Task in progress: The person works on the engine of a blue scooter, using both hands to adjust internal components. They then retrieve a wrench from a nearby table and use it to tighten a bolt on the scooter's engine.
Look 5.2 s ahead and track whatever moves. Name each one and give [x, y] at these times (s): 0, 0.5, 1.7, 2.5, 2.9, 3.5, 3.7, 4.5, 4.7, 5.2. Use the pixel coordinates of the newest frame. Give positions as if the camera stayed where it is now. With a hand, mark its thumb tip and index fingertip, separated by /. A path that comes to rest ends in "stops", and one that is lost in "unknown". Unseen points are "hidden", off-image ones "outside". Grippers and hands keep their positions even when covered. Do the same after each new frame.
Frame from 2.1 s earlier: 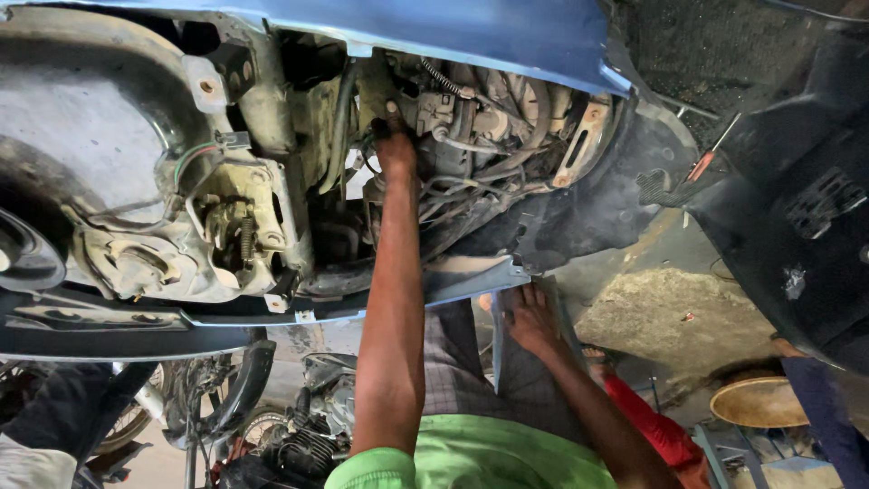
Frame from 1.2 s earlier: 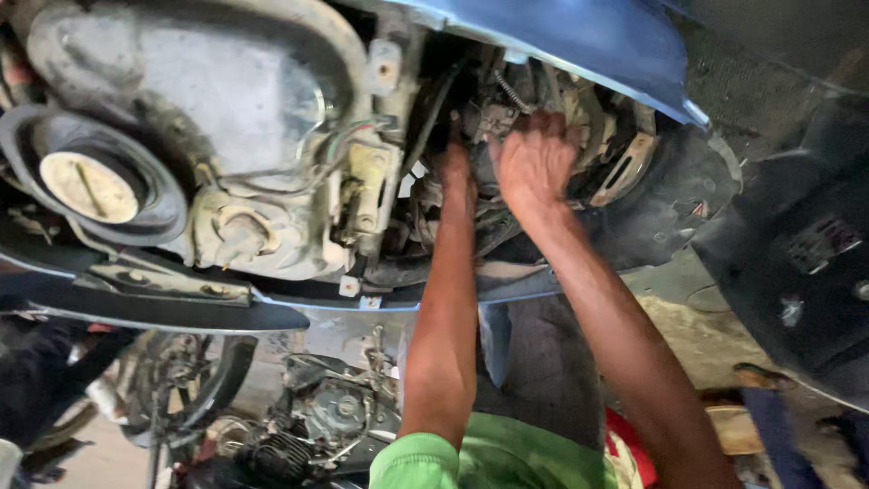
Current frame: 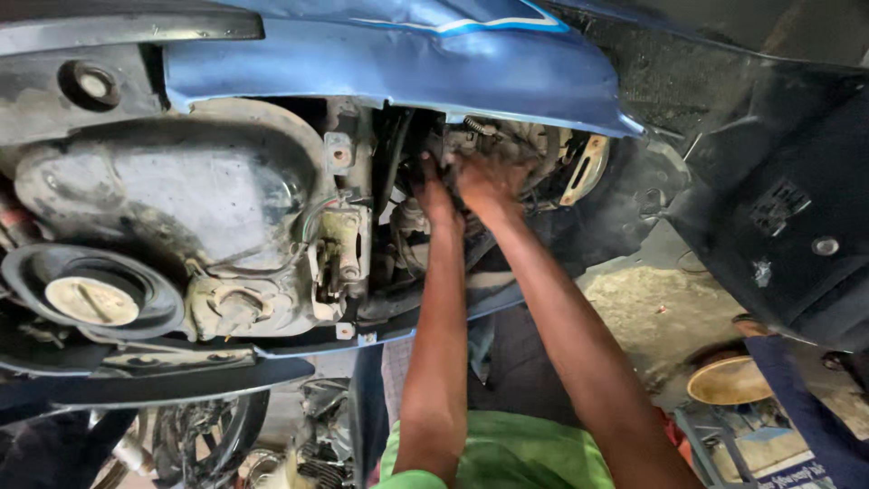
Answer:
left hand: [419, 137]/[425, 132] [424, 136]/[429, 139] [413, 145]/[436, 148] [415, 140]/[411, 142] [411, 146]/[429, 135] [413, 151]/[416, 151] [420, 148]/[414, 143] [421, 133]/[424, 137] [426, 133]/[425, 133] [436, 135]/[440, 129]
right hand: [449, 147]/[453, 144] [459, 153]/[477, 136] [456, 163]/[476, 179] [460, 163]/[472, 167] [448, 165]/[482, 146] [463, 165]/[463, 147] [464, 162]/[469, 141] [465, 134]/[474, 130] [475, 148]/[481, 125] [477, 150]/[481, 139]

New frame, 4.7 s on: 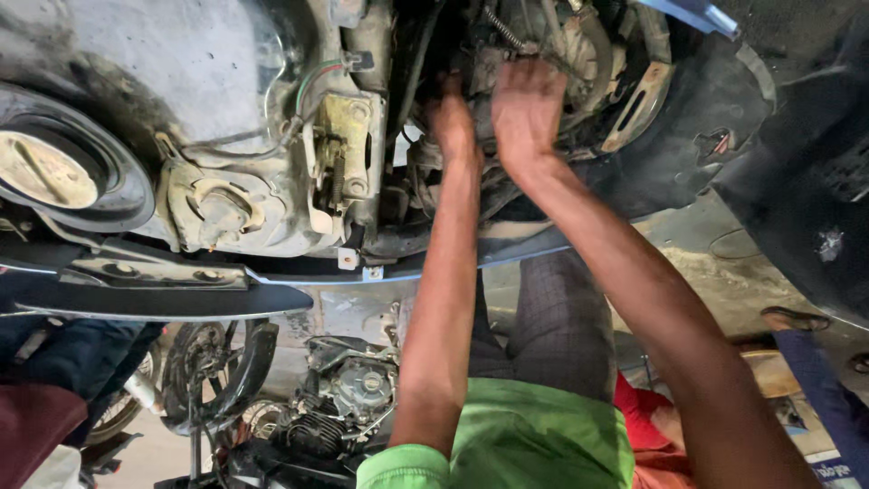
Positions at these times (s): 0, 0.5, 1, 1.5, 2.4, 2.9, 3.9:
left hand: [449, 55]/[447, 59] [460, 58]/[465, 54] [460, 63]/[464, 59] [457, 67]/[453, 63] [458, 26]/[444, 9] [461, 3]/outside outside
right hand: [504, 73]/[514, 45] [507, 79]/[512, 66] [484, 87]/[518, 69] [493, 91]/[490, 70] [506, 226]/[514, 199] [496, 228]/[504, 204] [493, 231]/[501, 208]

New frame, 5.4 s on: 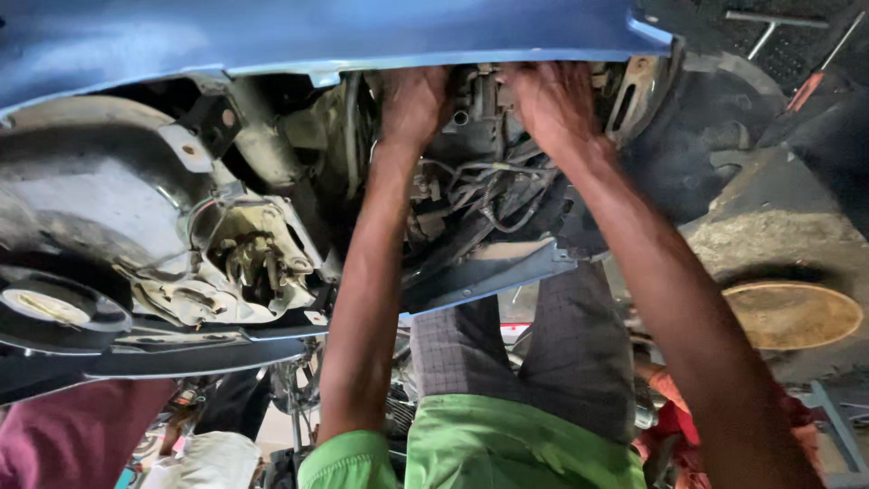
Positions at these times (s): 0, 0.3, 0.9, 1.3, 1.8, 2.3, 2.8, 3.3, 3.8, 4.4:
red-handled screwdriver: [821, 71] [821, 71] [821, 71] [821, 71] [821, 71] [821, 71] [821, 71] [824, 66] outside hidden
left hand: [448, 64]/[436, 48] [428, 46]/[423, 37] [432, 55]/[434, 78] [418, 105]/[412, 57] [439, 110]/[418, 64] [441, 105]/[425, 66] [479, 98]/[471, 58] [448, 104]/[446, 50] [452, 96]/[449, 70] [463, 62]/[462, 37]
right hand: [516, 106]/[511, 69] [528, 89]/[511, 52] [525, 95]/[507, 60] [516, 87]/[519, 50] [581, 79]/[583, 61] [517, 84]/[523, 67] [666, 201]/[656, 187] [828, 48]/[864, 56] outside [530, 21]/outside

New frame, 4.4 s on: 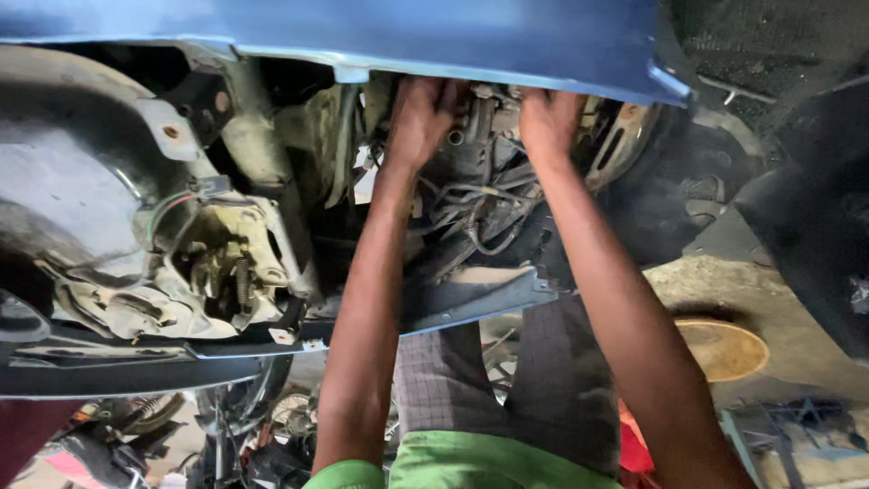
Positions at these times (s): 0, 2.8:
left hand: [458, 84]/[459, 60] [479, 51]/[474, 22]
right hand: [526, 56]/[543, 35] [477, 37]/[497, 8]

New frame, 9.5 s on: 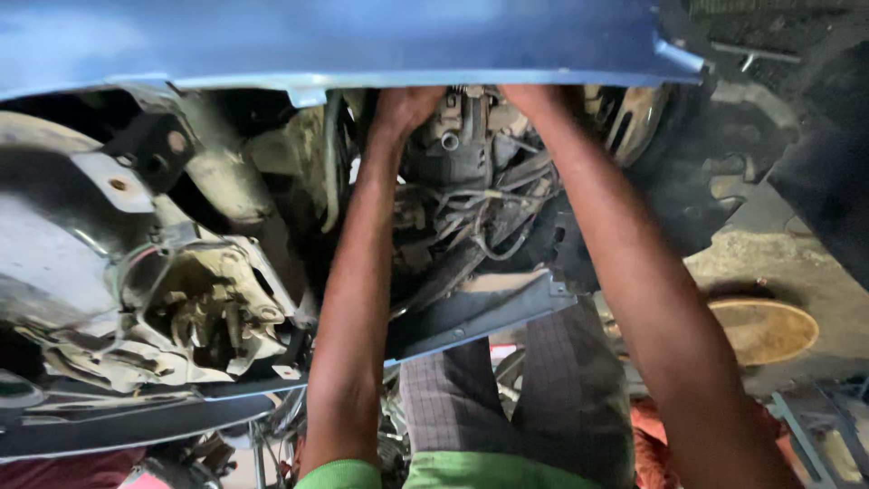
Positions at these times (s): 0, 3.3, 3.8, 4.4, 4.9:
left hand: [460, 55]/[455, 32] [467, 49]/[464, 27] [470, 56]/[473, 46] [474, 38]/[473, 17] [460, 45]/[485, 4]

